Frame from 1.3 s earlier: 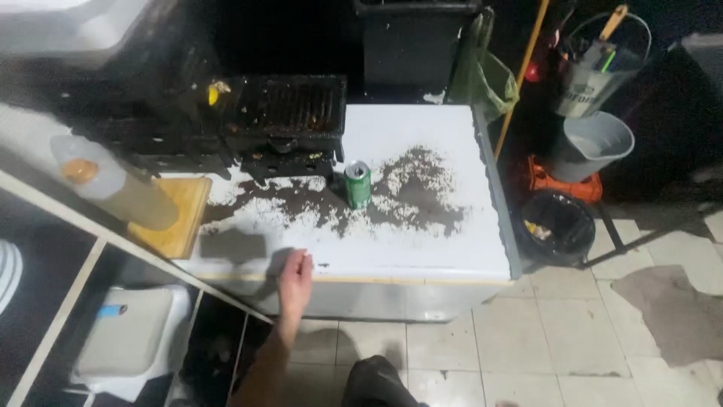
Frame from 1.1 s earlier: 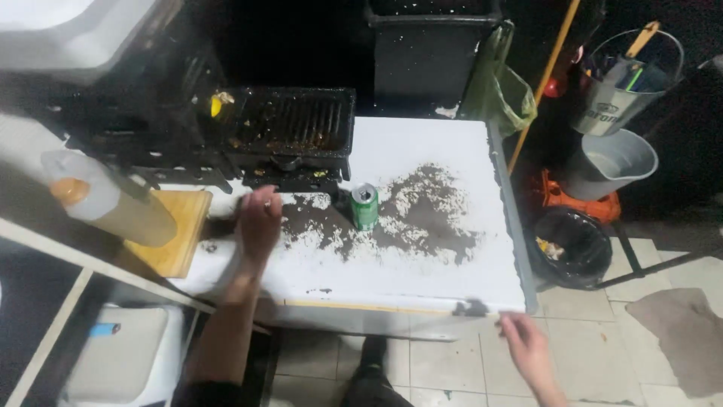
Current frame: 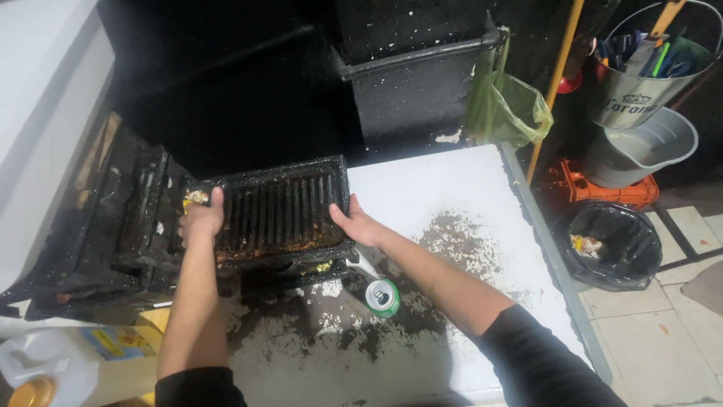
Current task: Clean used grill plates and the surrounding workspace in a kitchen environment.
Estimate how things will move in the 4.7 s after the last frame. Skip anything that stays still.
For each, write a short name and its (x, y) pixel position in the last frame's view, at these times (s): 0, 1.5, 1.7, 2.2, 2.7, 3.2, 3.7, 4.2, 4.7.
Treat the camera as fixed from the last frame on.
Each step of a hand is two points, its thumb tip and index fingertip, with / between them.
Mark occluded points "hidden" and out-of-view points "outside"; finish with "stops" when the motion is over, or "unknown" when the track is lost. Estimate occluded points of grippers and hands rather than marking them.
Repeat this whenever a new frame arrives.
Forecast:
black ridged grill plate: (278, 211) (438, 354) stops
metal charcoal box: (282, 266) (282, 266) (255, 239) (265, 246) (307, 189) (416, 227) (413, 203) stops
green drink can: (382, 297) (382, 297) (382, 297) (382, 297) (382, 297) (382, 297) (382, 297) (214, 384) (177, 374)
grill with lemon wedges: hidden hidden (254, 303) (254, 303) (254, 303) (254, 303) (254, 303) (254, 303) (254, 248)
left hand: (221, 189)/(188, 203) (240, 206)/(238, 201) (204, 230)/(193, 223) (216, 229)/(203, 237) (235, 156)/(238, 162) (373, 206)/(368, 204) (216, 289)/(216, 279) (251, 383)/(220, 369) (249, 356)/(213, 347)
right hand: (329, 207)/(357, 193) (401, 259)/(405, 261) (325, 220)/(331, 225) (331, 216)/(339, 220) (402, 168)/(414, 174) (473, 204)/(485, 209) (355, 368)/(336, 303) (289, 347)/(296, 307) (316, 291)/(332, 280)

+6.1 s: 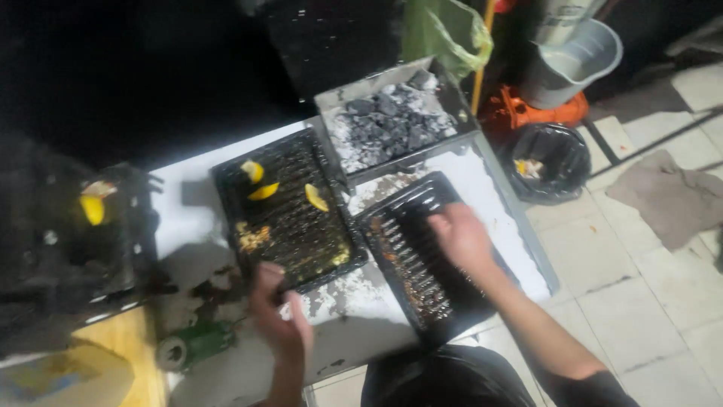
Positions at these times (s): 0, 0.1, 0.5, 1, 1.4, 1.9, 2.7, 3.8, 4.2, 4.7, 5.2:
black ridged grill plate: (427, 258) (427, 254) (485, 263) (596, 290) (559, 230) (513, 188) (526, 180) (537, 182) (569, 218) (569, 226) (567, 225)
wooden-handled scraper: hidden hidden hidden hidden hidden hidden outside (603, 155) (632, 200) hidden hidden
left hand: (305, 288)/(284, 280) (367, 308)/(351, 286) (463, 305)/(451, 293) (580, 281)/(542, 278) (547, 224)/(520, 226) (508, 204)/(491, 203) outside (534, 206)/(520, 213) (568, 234)/(553, 234) (563, 241)/(548, 242) (569, 243)/(549, 246)
right hand: (430, 222)/(444, 218) (468, 225)/(476, 222) (567, 254)/(558, 254) (664, 278)/(645, 287) (591, 219)/(587, 228) (545, 184)/(544, 187) (556, 187)/(549, 191) (577, 180)/(578, 182) (635, 205)/(636, 199) (629, 232)/(613, 227) (607, 207)/(604, 213)

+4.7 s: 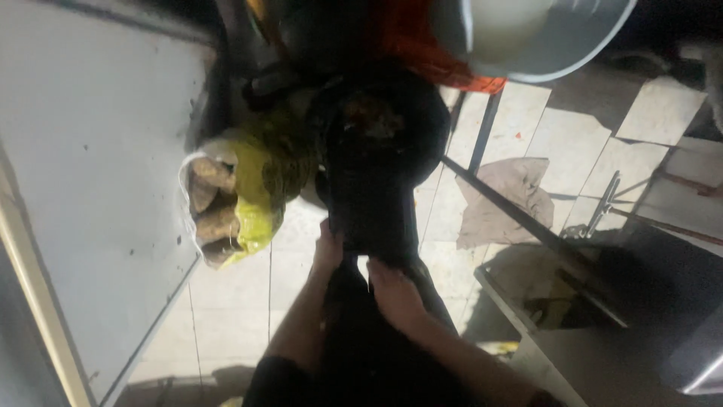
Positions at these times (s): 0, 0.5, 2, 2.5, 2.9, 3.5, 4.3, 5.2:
black ridged grill plate: (372, 206) (371, 203) (364, 191) (359, 200) (364, 195) stops
left hand: (340, 227)/(329, 215) (344, 232)/(327, 220) (343, 228)/(324, 218) (342, 236)/(322, 225) (335, 229)/(325, 221) (333, 227)/(327, 224) (337, 234)/(329, 233) (332, 233)/(320, 223)
right hand: (379, 283)/(372, 263) (380, 244)/(376, 244) (389, 204)/(398, 200) (381, 204)/(383, 197) (380, 246)/(370, 235) (359, 224)/(351, 211) (353, 205)/(345, 196) (357, 211)/(341, 195)

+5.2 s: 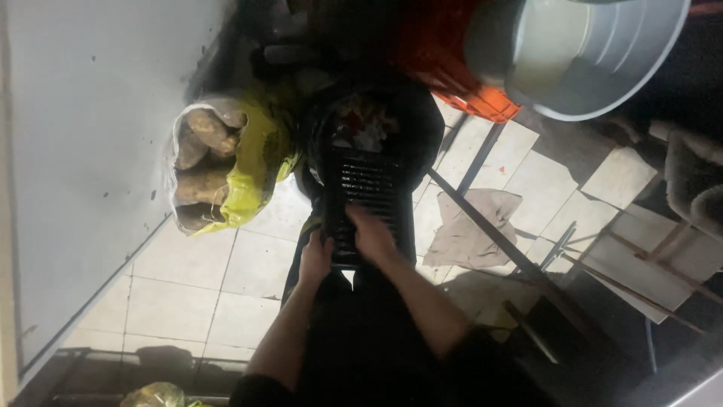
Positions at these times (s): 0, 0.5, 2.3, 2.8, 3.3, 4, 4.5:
black ridged grill plate: (368, 203) (372, 210) hidden hidden outside outside outside
right hand: (362, 223)/(349, 205) (345, 215)/(340, 197) unknown

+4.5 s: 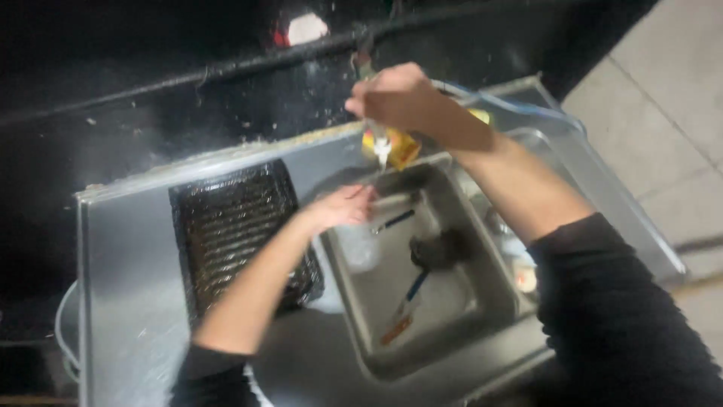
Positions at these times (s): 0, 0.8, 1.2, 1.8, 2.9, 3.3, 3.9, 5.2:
yellow dish soap bottle: (477, 118) (477, 118) (502, 94) (249, 165) (457, 136) stops
steel wool scourer: (432, 251) (432, 251) (432, 251) (432, 251) (406, 277) (372, 233) (378, 226) (354, 237)
left hand: (363, 199)/(364, 203) (347, 211)/(344, 201) (321, 244)/(317, 237) (196, 277)/(189, 272) (349, 238)/(348, 236) (350, 278)/(345, 267) (308, 308)/(303, 300) outside
right hand: (351, 106)/(367, 106) (414, 170)/(421, 138) (504, 143)/(507, 128) (250, 138)/(249, 133) (420, 288)/(398, 271) (375, 245)/(365, 225) (369, 230)/(369, 210) (366, 226)/(358, 214)

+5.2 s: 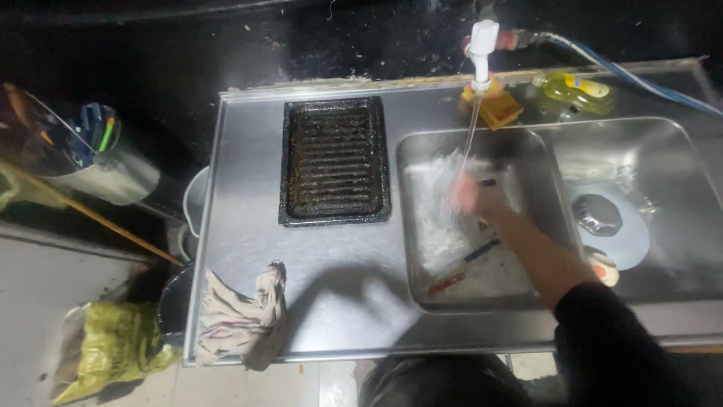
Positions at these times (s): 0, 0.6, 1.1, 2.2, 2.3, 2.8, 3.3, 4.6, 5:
black ridged grill plate: (334, 161) (330, 144) (327, 131) (341, 132) (338, 134) (338, 137) (335, 127) (337, 127) (340, 135)
steel wool scourer: (461, 198) (339, 104) (301, 165) (344, 167) (390, 150) (363, 105) (305, 90) (339, 165) (310, 81)
left hand: outside/(144, 355) (344, 207)/(279, 178) (348, 199)/(275, 180) (358, 202)/(288, 175) (352, 200)/(284, 174) (352, 201)/(287, 173) (354, 198)/(289, 172) (358, 200)/(291, 170) (359, 201)/(297, 175)
right hand: (465, 189)/(462, 175) (333, 121)/(341, 108) (307, 172)/(304, 165) (349, 189)/(339, 180) (410, 155)/(412, 153) (373, 111)/(370, 98) (310, 91)/(307, 85) (361, 188)/(354, 185) (315, 96)/(313, 94)

